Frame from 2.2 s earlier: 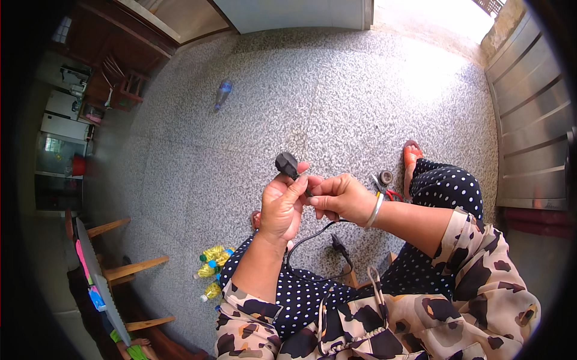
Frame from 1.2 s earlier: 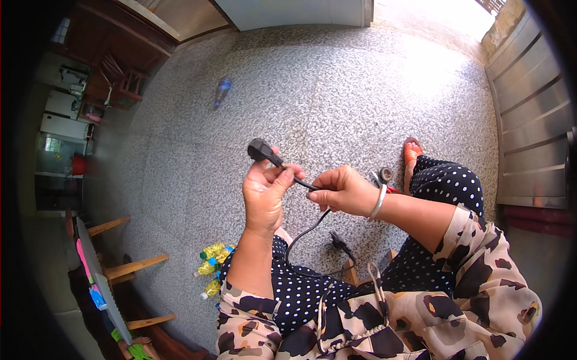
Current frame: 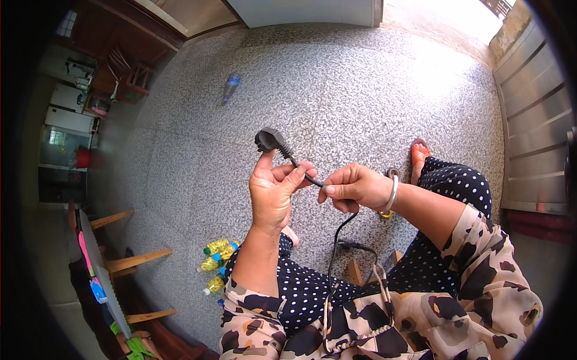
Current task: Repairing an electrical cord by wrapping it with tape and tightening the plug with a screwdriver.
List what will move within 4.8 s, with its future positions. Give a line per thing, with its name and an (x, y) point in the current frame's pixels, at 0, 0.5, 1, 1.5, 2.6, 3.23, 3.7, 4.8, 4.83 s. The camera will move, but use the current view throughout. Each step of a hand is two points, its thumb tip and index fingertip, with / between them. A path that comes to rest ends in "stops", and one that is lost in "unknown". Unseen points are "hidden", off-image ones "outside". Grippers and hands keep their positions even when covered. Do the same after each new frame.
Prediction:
black power cord with plugs: (288, 153) (324, 160) (330, 158) (330, 157) (302, 155) (308, 148) (299, 144) stops
roll of black electrical tape: (393, 174) hidden hidden hidden (394, 176) (368, 136) (346, 145) (333, 159) (334, 160)
left hand: (303, 166)/(284, 141) (339, 181)/(333, 156) (336, 171)/(333, 155) (337, 175)/(336, 157) (302, 173)/(305, 148) (303, 163)/(312, 157) (295, 155)/(299, 145) (316, 159)/(316, 165) (317, 159)/(316, 165)
right hand: (325, 190)/(322, 203) (328, 157)/(327, 169) (336, 153)/(329, 159) (339, 147)/(338, 164) (396, 174)/(395, 174) (372, 141)/(372, 143) (351, 151)/(347, 150) (334, 175)/(339, 160) (334, 175)/(339, 160)

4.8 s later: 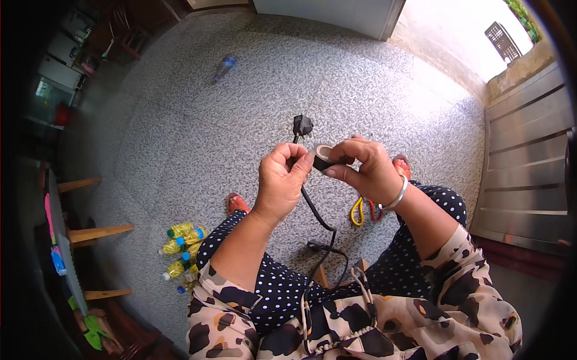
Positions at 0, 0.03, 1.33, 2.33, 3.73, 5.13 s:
black power cord with plugs: (297, 137) (297, 137) (307, 141) (310, 141) (302, 134) (335, 142)
roll of black electrical tape: (325, 158) (326, 159) (341, 170) (349, 157) (371, 145) (345, 162)
left hand: (311, 154)/(309, 161) (312, 155)/(309, 161) (323, 164)/(318, 171) (300, 144)/(312, 145) (294, 143)/(308, 135) (322, 156)/(331, 142)
right hand: (327, 175)/(334, 160) (327, 175)/(335, 161) (340, 175)/(330, 162) (349, 159)/(343, 159) (375, 136)/(370, 133) (344, 165)/(345, 156)

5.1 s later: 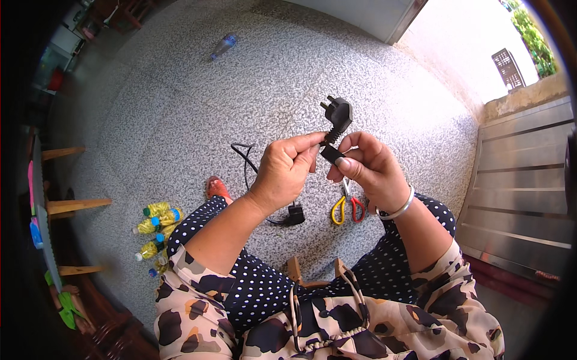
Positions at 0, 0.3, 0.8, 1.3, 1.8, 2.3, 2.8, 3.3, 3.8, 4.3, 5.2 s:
black power cord with plugs: (332, 136) (332, 137) (328, 133) (332, 135) (334, 158) (330, 157) (332, 160) (332, 163) (323, 165) (306, 171) (318, 179)
roll of black electrical tape: (341, 159) (339, 159) (340, 158) (364, 167) (357, 175) hidden hidden hidden hidden (342, 194) (337, 200)
left hand: (317, 149)/(327, 136) (317, 150)/(327, 136) (316, 144)/(325, 134) (318, 147)/(327, 137) (317, 163)/(322, 158) (318, 160)/(319, 155) (319, 167)/(320, 156) (321, 168)/(322, 164) (316, 174)/(329, 175) (300, 183)/(308, 173) (305, 189)/(309, 185)
right hand: (340, 162)/(341, 152) (338, 161)/(340, 150) (338, 161)/(343, 149) (357, 155)/(358, 126) (349, 165)/(349, 152) (345, 166)/(357, 159) (347, 165)/(356, 157) (346, 168)/(353, 157) (341, 163)/(342, 147) (323, 160)/(322, 173) (329, 170)/(323, 174)

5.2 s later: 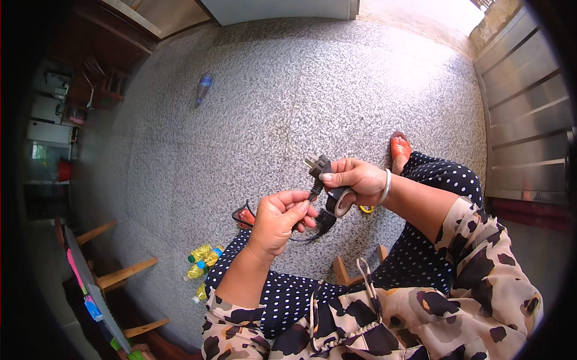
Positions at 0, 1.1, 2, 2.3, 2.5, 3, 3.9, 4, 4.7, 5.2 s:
black power cord with plugs: (316, 188) (304, 176) (307, 177) (300, 172) (302, 171) (306, 166) (314, 166) stops
roll of black electrical tape: (340, 202) (321, 194) (325, 193) (324, 202) (325, 196) (337, 179) (338, 174) stops
left hand: (307, 202)/(311, 196) (304, 192)/(296, 179) (310, 194)/(301, 179) (304, 192)/(306, 176) (308, 192)/(311, 175) (308, 192)/(313, 167) (320, 190)/(322, 167) (320, 189)/(322, 166) (313, 178)/(319, 167) (305, 172)/(317, 174)
right hand: (323, 177)/(319, 183) (325, 198)/(313, 175) (321, 204)/(322, 185) (319, 193)/(316, 194) (321, 192)/(322, 193) (338, 179)/(337, 180) (324, 175)/(326, 172) (325, 175)/(327, 172) (322, 175)/(328, 172) (321, 178)/(327, 172)

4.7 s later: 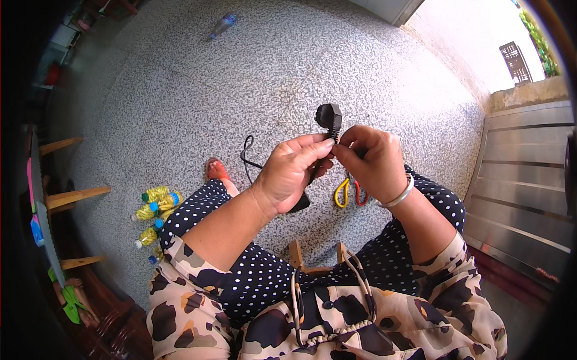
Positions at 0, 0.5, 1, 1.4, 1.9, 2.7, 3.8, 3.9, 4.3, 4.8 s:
black power cord with plugs: (333, 135) (332, 139) (326, 136) (327, 142) (322, 143) (333, 192) (342, 215) (342, 203) (339, 195) (336, 132)
roll of black electrical tape: (357, 153) (358, 154) (354, 145) (354, 144) (349, 140) (334, 149) (330, 169) (334, 158) (333, 148) (350, 161)
left hand: (327, 149)/(336, 140) (322, 139)/(332, 147) (315, 133)/(329, 132) (317, 139)/(333, 138) (313, 140)/(328, 142) (324, 187)/(329, 182) (335, 210)/(328, 210) (337, 203)/(330, 205) (333, 202)/(333, 188) (321, 154)/(329, 149)
right hand: (337, 150)/(343, 149) (336, 152)/(344, 148) (340, 149)/(354, 139) (340, 150)/(353, 138) (333, 154)/(351, 144) (341, 166)/(345, 135) (329, 179)/(334, 151) (329, 168)/(338, 140) (332, 163)/(335, 126) (357, 193)/(362, 140)

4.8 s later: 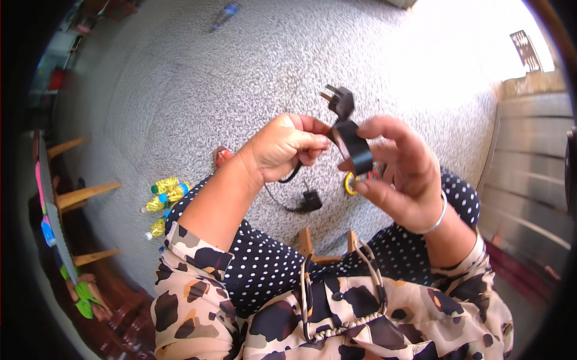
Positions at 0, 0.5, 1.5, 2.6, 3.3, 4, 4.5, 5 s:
black power cord with plugs: (340, 117) (338, 107) (312, 121) (293, 115) (292, 107) (303, 111) (290, 130) (306, 126)
roll of black electrical tape: (352, 148) (368, 162) (351, 126) (333, 131) (340, 119) (343, 114) (336, 120) (339, 111)
left hand: (325, 140)/(334, 135) (326, 106)/(335, 123) (302, 113)/(322, 122) (282, 104)/(291, 103) (278, 99)/(296, 102) (288, 96)/(314, 104) (303, 94)/(305, 108) (307, 107)/(311, 113)
right hand: (361, 183)/(365, 125) (372, 197)/(380, 144) (336, 144)/(350, 138) (323, 143)/(340, 151) (328, 131)/(343, 136) (329, 127)/(345, 131) (323, 130)/(343, 138) (326, 123)/(344, 126)

